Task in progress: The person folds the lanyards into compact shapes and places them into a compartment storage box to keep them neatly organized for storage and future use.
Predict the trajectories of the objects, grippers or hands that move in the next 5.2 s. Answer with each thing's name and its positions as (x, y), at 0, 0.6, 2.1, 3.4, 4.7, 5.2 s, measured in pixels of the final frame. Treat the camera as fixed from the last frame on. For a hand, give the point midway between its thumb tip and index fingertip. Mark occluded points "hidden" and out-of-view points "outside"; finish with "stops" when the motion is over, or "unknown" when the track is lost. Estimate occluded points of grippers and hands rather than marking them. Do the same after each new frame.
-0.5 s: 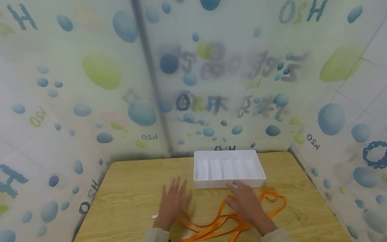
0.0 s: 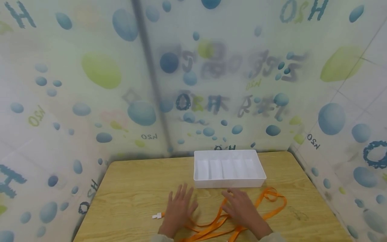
orange lanyard with white clip: (209, 223) (209, 223) (209, 223) (210, 218) (206, 201) (205, 202)
left hand: (192, 196) (197, 205) (203, 226) (204, 224) (193, 197) (196, 197)
right hand: (218, 201) (215, 207) (212, 221) (210, 214) (209, 208) (208, 207)

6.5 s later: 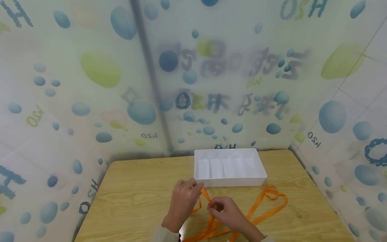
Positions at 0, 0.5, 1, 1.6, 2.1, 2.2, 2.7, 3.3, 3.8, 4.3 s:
right hand: (205, 210) (205, 207) (206, 202) (204, 210) (207, 206) (206, 204) (202, 199) (198, 201) (197, 207) (199, 214)

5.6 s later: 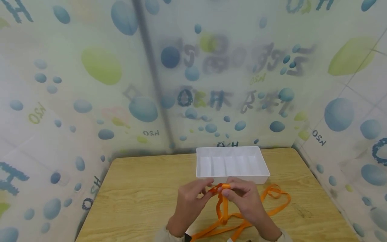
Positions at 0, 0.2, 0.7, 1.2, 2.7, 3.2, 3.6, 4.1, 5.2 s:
orange lanyard with white clip: (222, 198) (223, 198) (222, 194) (220, 193) (216, 194) (214, 196) (210, 192) stops
left hand: (212, 187) (215, 190) (213, 188) (216, 190) (219, 202) (216, 196) (207, 186) (207, 183) (212, 184)
right hand: (218, 190) (218, 187) (217, 185) (217, 182) (212, 187) (211, 195) (211, 196) (210, 190) (206, 191)

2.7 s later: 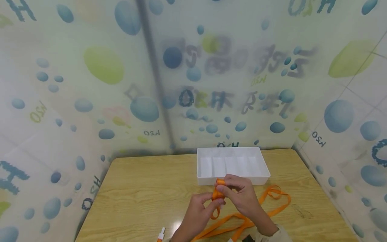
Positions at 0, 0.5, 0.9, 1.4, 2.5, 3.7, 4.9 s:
orange lanyard with white clip: (218, 194) (215, 196) (212, 192) (211, 190) (212, 191) (222, 176) (219, 165)
left hand: (221, 202) (218, 196) (209, 186) (209, 183) (214, 184) (206, 178) (196, 174)
right hand: (214, 187) (213, 195) (212, 196) (212, 190) (207, 191) (218, 183) (218, 172)

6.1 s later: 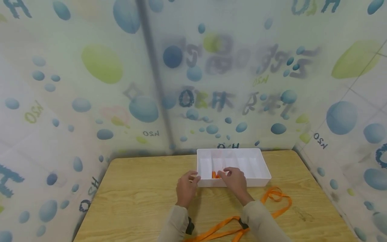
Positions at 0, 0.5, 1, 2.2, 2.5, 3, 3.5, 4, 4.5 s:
left hand: (196, 175) (196, 176) (197, 180) (210, 215) (213, 224) (212, 231) stops
right hand: (218, 172) (227, 172) (232, 186) (228, 216) (228, 222) (227, 227) (224, 228) stops

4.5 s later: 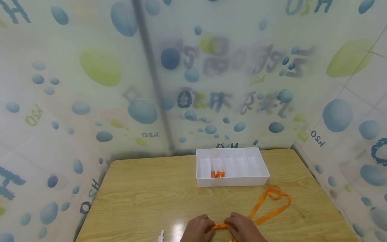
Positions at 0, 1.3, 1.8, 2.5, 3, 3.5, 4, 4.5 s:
orange lanyard with white clip: (221, 227) (220, 221) (221, 214) (219, 209) (220, 204) (219, 199) (217, 193) (219, 192)
left hand: (212, 230) (210, 221) (213, 214) (213, 210) (211, 201) (209, 197) (205, 192) (213, 195)
right hand: (224, 227) (221, 223) (217, 215) (217, 208) (218, 202) (219, 196) (224, 193) (227, 189)

